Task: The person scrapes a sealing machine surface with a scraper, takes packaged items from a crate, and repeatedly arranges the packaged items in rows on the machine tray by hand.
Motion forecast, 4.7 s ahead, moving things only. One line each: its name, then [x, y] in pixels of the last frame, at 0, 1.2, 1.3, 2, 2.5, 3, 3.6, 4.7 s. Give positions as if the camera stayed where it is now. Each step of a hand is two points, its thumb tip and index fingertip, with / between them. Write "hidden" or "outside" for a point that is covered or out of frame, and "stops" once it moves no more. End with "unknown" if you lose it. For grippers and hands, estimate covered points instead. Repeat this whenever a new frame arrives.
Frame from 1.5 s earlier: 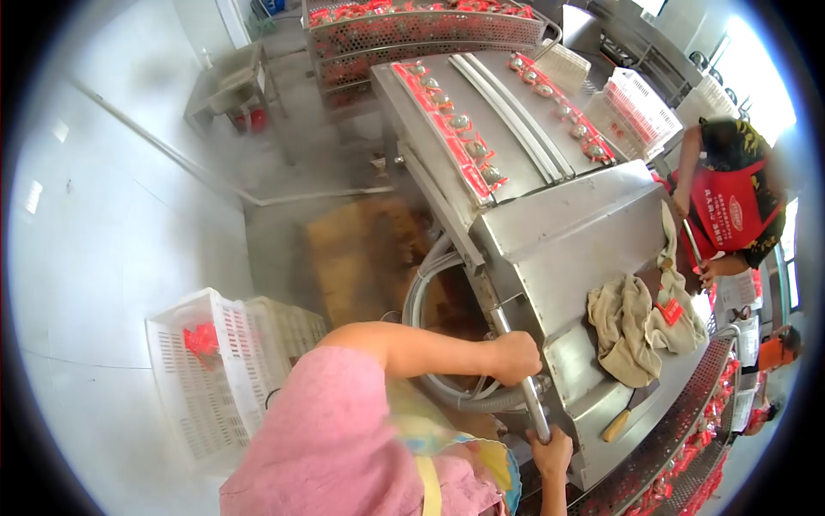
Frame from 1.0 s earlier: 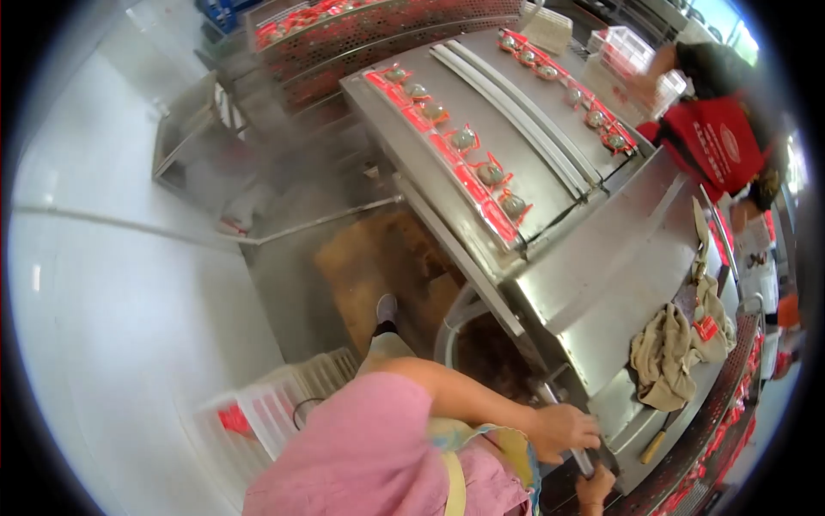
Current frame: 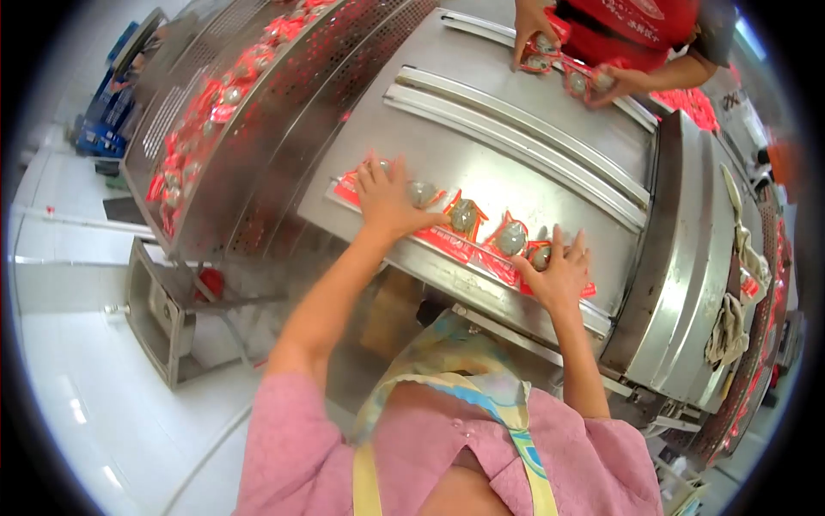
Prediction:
bunch of sealed red egg packets: [464, 230] [398, 80] [304, 54] [205, 107] hidden hidden hidden hidden
left hand: [438, 217]/[397, 155] [303, 45]/[324, 44] [220, 45]/[239, 40] [169, 108]/[172, 115] [181, 103]/[181, 110] [347, 37]/[342, 47] [462, 484]/[482, 493] [444, 501]/[445, 502]
right hand: [516, 262]/[558, 230] [373, 67]/[394, 51] [276, 42]/[295, 24] [201, 86]/[206, 73] [267, 91]/[272, 78] [405, 419]/[410, 416] [400, 507]/[404, 507] outside

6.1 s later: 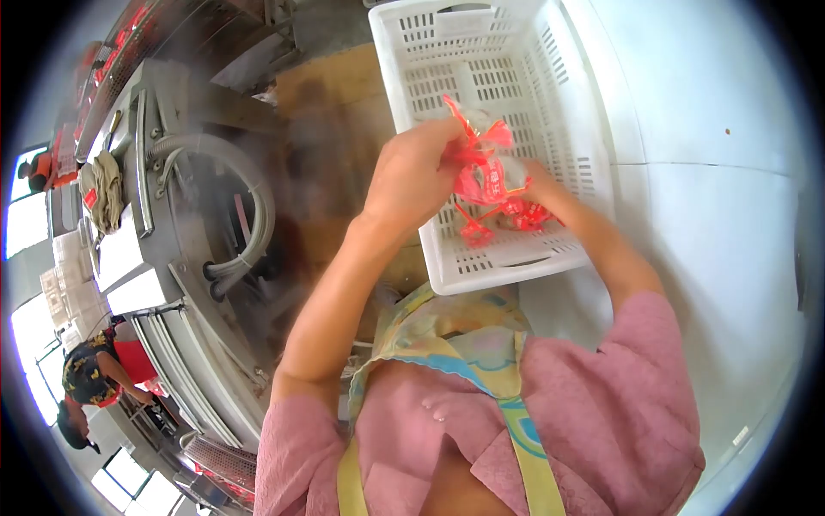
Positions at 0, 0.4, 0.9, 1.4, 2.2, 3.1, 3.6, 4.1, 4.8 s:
red egg packet: hidden hidden hidden hidden [234, 421] [251, 438] stops
left hand: [446, 158]/[456, 145] [290, 283]/[287, 271] [208, 428]/[203, 427] [216, 416]/[211, 415] [235, 419]/[242, 419] [253, 443]/[255, 442] [253, 446]/[256, 445] [264, 450]/[264, 448] [262, 451]/[260, 452]
right hand: [507, 181]/[503, 171] [525, 157]/[513, 154] [168, 367]/[167, 367] [193, 387]/[191, 388] [224, 434]/[216, 432] [243, 443]/[247, 443] [248, 440]/[250, 439] [254, 437]/[252, 435] [255, 436]/[253, 432]

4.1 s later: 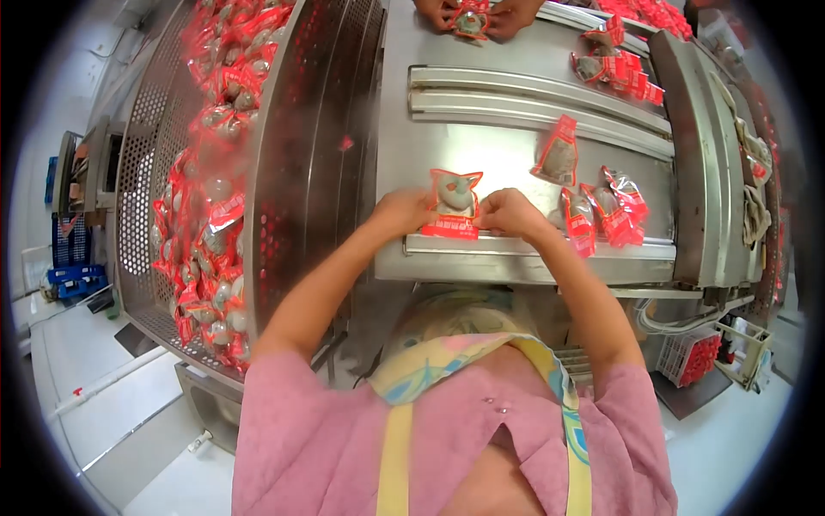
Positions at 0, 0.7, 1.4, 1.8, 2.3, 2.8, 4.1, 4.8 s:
red egg packet: [558, 154] [558, 154] [558, 154] [558, 154] [538, 165] [523, 211] [501, 208] [499, 208]
left hand: [433, 217]/[427, 207] [432, 212]/[425, 199] [422, 212]/[408, 217] [447, 235]/[441, 224] [508, 206]/[505, 213] [523, 204]/[516, 217] [491, 211]/[480, 195] [554, 232]/[546, 225]
right hand: [477, 219]/[483, 220] [473, 218]/[482, 218] [467, 216]/[475, 220] [482, 209]/[486, 205] [548, 166]/[555, 164] [551, 199]/[538, 229] [524, 222]/[532, 220] [609, 241]/[600, 256]

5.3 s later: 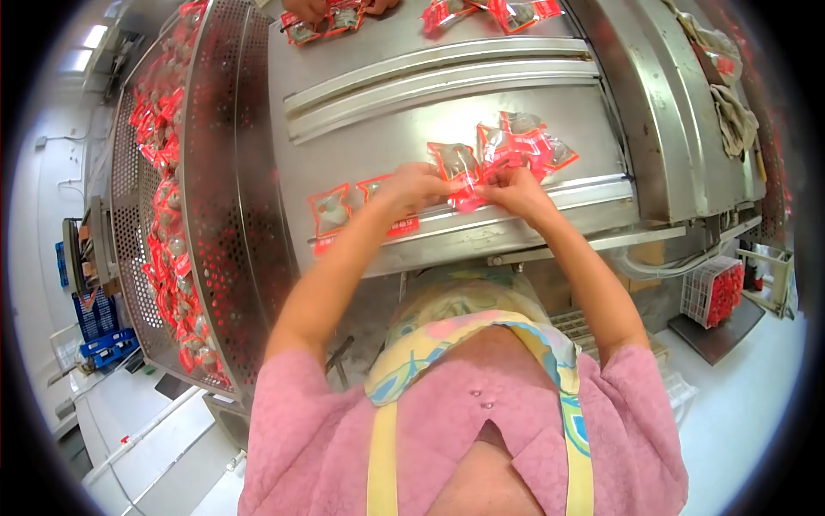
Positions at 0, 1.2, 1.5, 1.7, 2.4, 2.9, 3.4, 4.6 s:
red egg packet: [458, 174] [448, 186] [444, 194] stops
red egg packet: [496, 152] [496, 152] [484, 156] [477, 157] [513, 149] [507, 153] [498, 163] [499, 180]
left hand: [457, 186]/[452, 184] [420, 194]/[409, 175] [428, 206]/[423, 189] [449, 237]/[452, 217] [509, 163]/[477, 153] [507, 166]/[502, 169] [476, 180]/[480, 152] [521, 143]/[500, 125]
right hand: [476, 184]/[488, 193] [469, 184]/[478, 182] [481, 191]/[484, 186] [493, 193]/[492, 181] [521, 151]/[520, 169] [519, 162]/[520, 168] [523, 182]/[532, 182] [538, 129]/[537, 146]

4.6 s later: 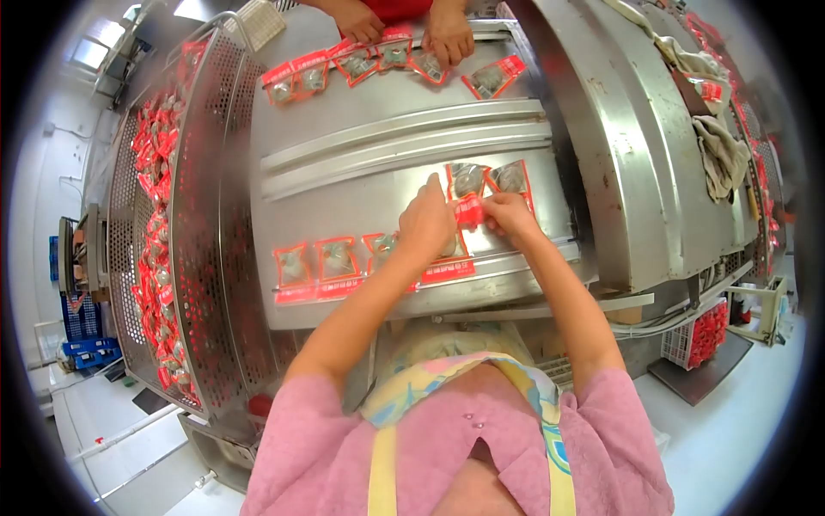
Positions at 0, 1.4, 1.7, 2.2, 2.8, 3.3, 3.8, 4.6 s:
red egg packet: [467, 193] [511, 215] [513, 222] [503, 234] [502, 234] [520, 230] [549, 226] [549, 226]
red egg packet: [511, 183] [511, 183] [511, 183] [511, 183] [535, 180] stops
left hand: [458, 212]/[440, 194] [500, 221]/[484, 202] [494, 229]/[483, 214] [478, 236]/[469, 221] [510, 273]/[514, 246] [529, 266]/[541, 258] [567, 262]/[566, 254] [563, 261]/[570, 249]
right hand: [483, 196]/[482, 212] [527, 227]/[533, 232] [526, 232]/[528, 229] [521, 235]/[533, 240] [540, 195]/[547, 187] [541, 236]/[548, 232] [568, 223]/[569, 217] [564, 178]/[562, 174]

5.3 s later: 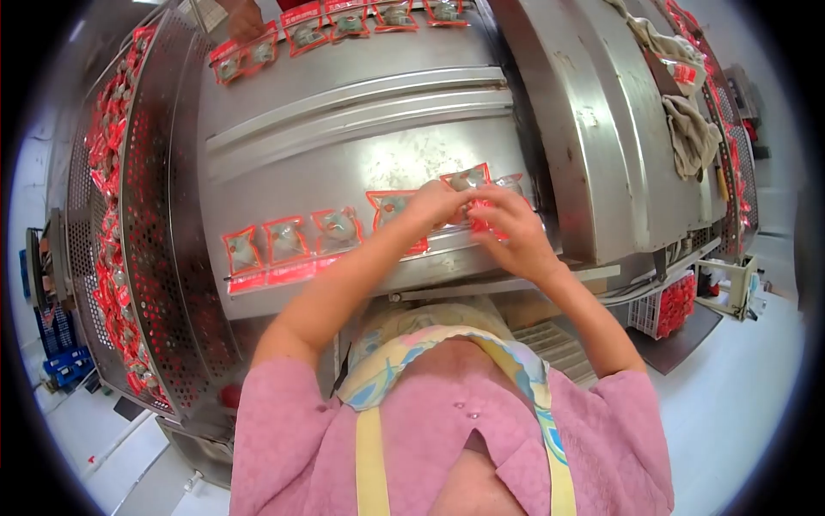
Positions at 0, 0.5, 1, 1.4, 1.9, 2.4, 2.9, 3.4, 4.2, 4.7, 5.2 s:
steel sealing machine lid: [625, 129] [625, 129] [625, 129] [625, 129] [625, 129] [625, 129] [625, 129] [625, 129] [625, 129] [625, 129] [612, 103]
red egg packet: [472, 193] [474, 191] [470, 190] [450, 188] [452, 192] [459, 208] [455, 207] stops
left hand: [473, 184]/[463, 204] [477, 198]/[476, 210] [474, 208]/[472, 203] [427, 208]/[425, 185] [430, 215]/[424, 192] [430, 215]/[422, 191] [460, 252]/[476, 243] [440, 269]/[448, 251] [405, 266]/[412, 262] [409, 264]/[414, 260] [457, 321]/[450, 310]
right hand: [488, 217]/[486, 206] [494, 190]/[503, 213] [489, 205]/[505, 215] [476, 210]/[485, 206] [475, 210]/[485, 204] [485, 208]/[492, 207] [507, 235]/[507, 230] [504, 246]/[509, 234] [512, 256]/[515, 247] [711, 263]/[714, 241] [703, 241]/[709, 244]

